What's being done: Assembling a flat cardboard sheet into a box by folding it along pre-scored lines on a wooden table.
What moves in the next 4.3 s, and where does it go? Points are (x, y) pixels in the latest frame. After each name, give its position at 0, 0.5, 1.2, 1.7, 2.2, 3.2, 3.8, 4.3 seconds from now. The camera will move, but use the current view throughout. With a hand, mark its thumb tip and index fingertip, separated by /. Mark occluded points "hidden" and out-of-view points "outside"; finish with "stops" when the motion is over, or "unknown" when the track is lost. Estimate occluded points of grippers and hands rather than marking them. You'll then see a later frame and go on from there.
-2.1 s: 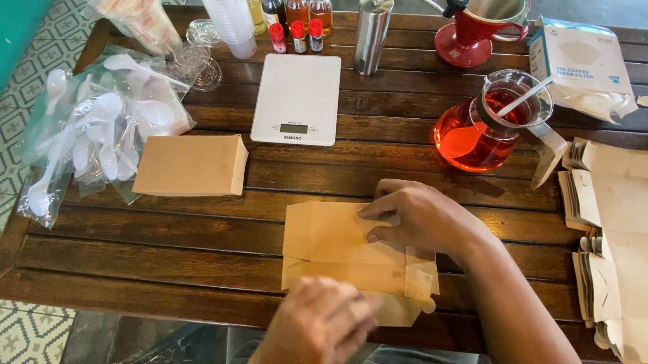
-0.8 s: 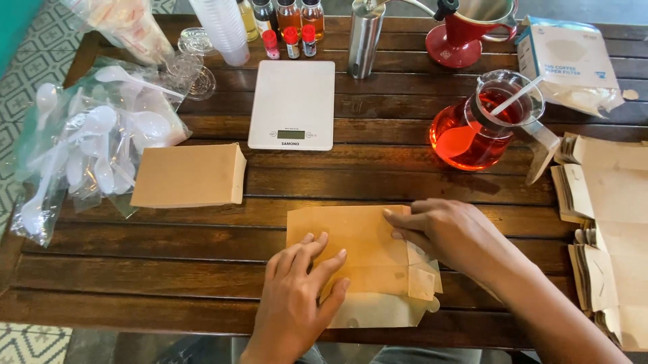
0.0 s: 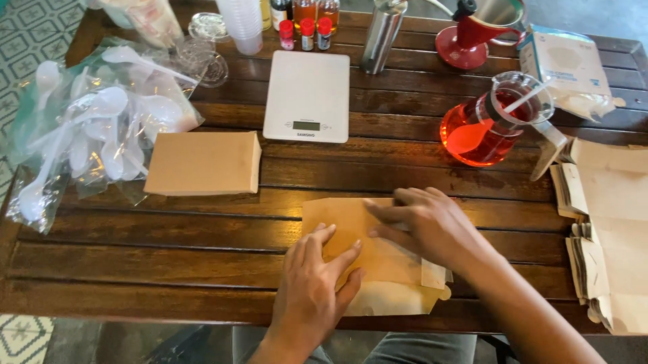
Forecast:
left hand: (362, 269)/(357, 244) (361, 270)/(358, 244) (361, 270)/(356, 242) (360, 272)/(346, 234) (361, 271)/(335, 262) (363, 271)/(335, 260) (362, 305)/(323, 230) (347, 308)/(291, 228)
right hand: (372, 234)/(366, 204) (373, 238)/(369, 207) (415, 242)/(415, 204) (408, 249)/(413, 211) (330, 238)/(324, 204) (358, 248)/(357, 204) (393, 298)/(390, 222) (373, 281)/(363, 217)

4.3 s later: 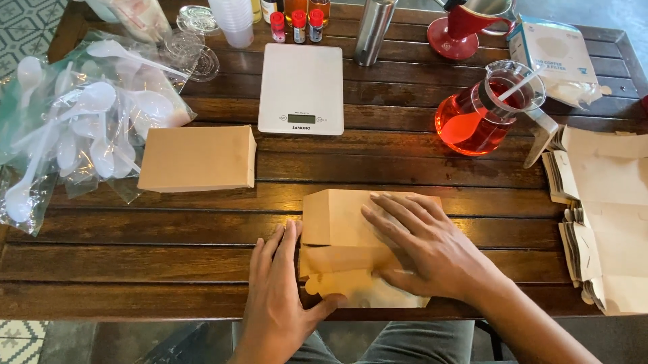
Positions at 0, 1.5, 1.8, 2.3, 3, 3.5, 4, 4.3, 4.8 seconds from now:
flat brown cardboard box blank: (369, 248) (376, 240) (368, 212) (366, 208) stops
left hand: (349, 299)/(291, 222) (332, 304)/(337, 294) (331, 254)/(295, 199) (331, 243)/(329, 224) (326, 253)/(323, 221) (326, 257)/(322, 221) (324, 260)/(322, 222) stops
right hand: (374, 271)/(363, 208) (456, 300)/(419, 263) (421, 254)/(441, 208) (392, 244)/(387, 226) (400, 252)/(399, 220) (370, 254)/(364, 220) (338, 253)/(333, 222) (386, 258)/(381, 219) (335, 257)/(328, 224)

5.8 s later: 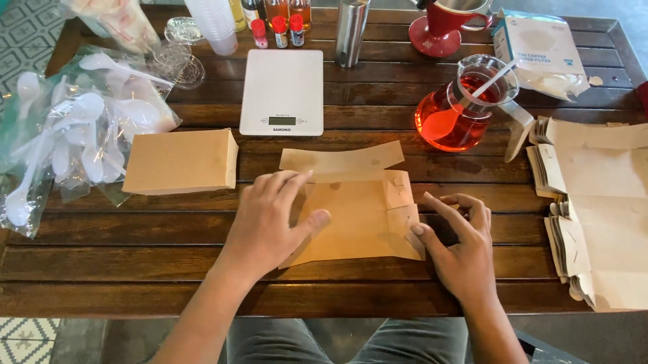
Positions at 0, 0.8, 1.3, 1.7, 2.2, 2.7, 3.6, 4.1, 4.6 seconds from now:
flat brown cardboard box blank: (349, 205) (353, 193) (348, 227) (347, 217) (345, 205) stops
left hand: (326, 216)/(310, 174) (327, 225)/(322, 216) (327, 316)/(332, 301) (322, 315)/(328, 288) (316, 271)/(309, 241) (302, 270)/(305, 239) (297, 271)/(295, 248) (306, 273)/(307, 246) (304, 278)/(308, 253)
right hand: (417, 227)/(426, 198) (444, 213)/(435, 189) (434, 241)/(426, 222) (369, 325)/(369, 290) (378, 266)/(374, 255) (320, 273)/(315, 258) (320, 273)/(314, 255) (356, 281)/(340, 261) (374, 278)/(362, 254)

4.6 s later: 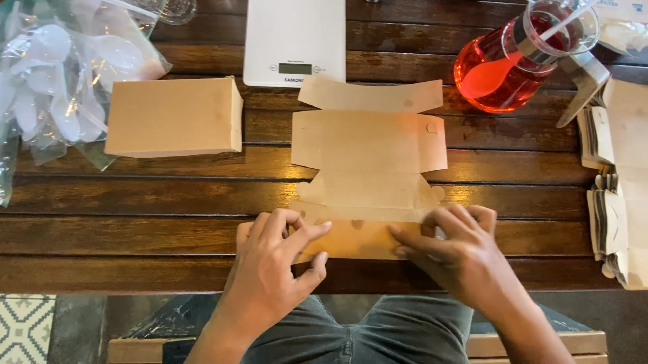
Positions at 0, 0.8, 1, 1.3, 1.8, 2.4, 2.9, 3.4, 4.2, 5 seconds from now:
left hand: (323, 255)/(327, 228) (354, 251)/(352, 233) (357, 249)/(354, 229) (338, 248)/(337, 226) (324, 254)/(321, 198) (319, 250)/(330, 201) (319, 251)/(315, 188) (318, 251)/(321, 196) (319, 252)/(332, 216) (329, 252)/(324, 227)
right hand: (400, 256)/(388, 231) (387, 251)/(381, 231) (375, 251)/(369, 228) (406, 256)/(401, 230) (337, 247)/(329, 230) (365, 253)/(352, 229) (370, 255)/(360, 233) (402, 254)/(391, 231) (379, 256)/(368, 232) (412, 250)/(405, 228)

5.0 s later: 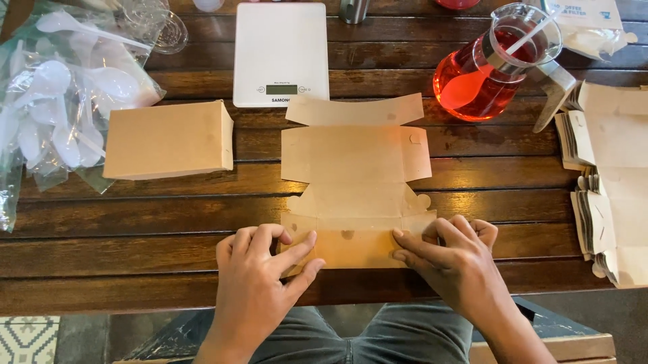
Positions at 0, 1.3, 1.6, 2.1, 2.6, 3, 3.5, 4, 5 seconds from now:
flat brown cardboard box blank: (355, 184) (387, 232) (400, 237) (402, 233) (398, 228) (399, 227) (401, 228) (393, 230) (391, 227)
left hand: (319, 263)/(314, 238) (377, 350)/(385, 307) (381, 287)/(384, 276) (318, 239)/(315, 214) (304, 207)/(294, 140) (305, 208)/(308, 149) (334, 251)/(312, 202) (331, 251)/(308, 201) (325, 249)/(307, 203)
right hand: (400, 258)/(392, 236) (489, 235)/(483, 223) (519, 198)/(502, 176) (393, 271)/(393, 231) (392, 264)/(392, 227) (391, 264)/(392, 228) (392, 263)/(392, 230) (302, 182)/(323, 182) (299, 179)/(328, 174)

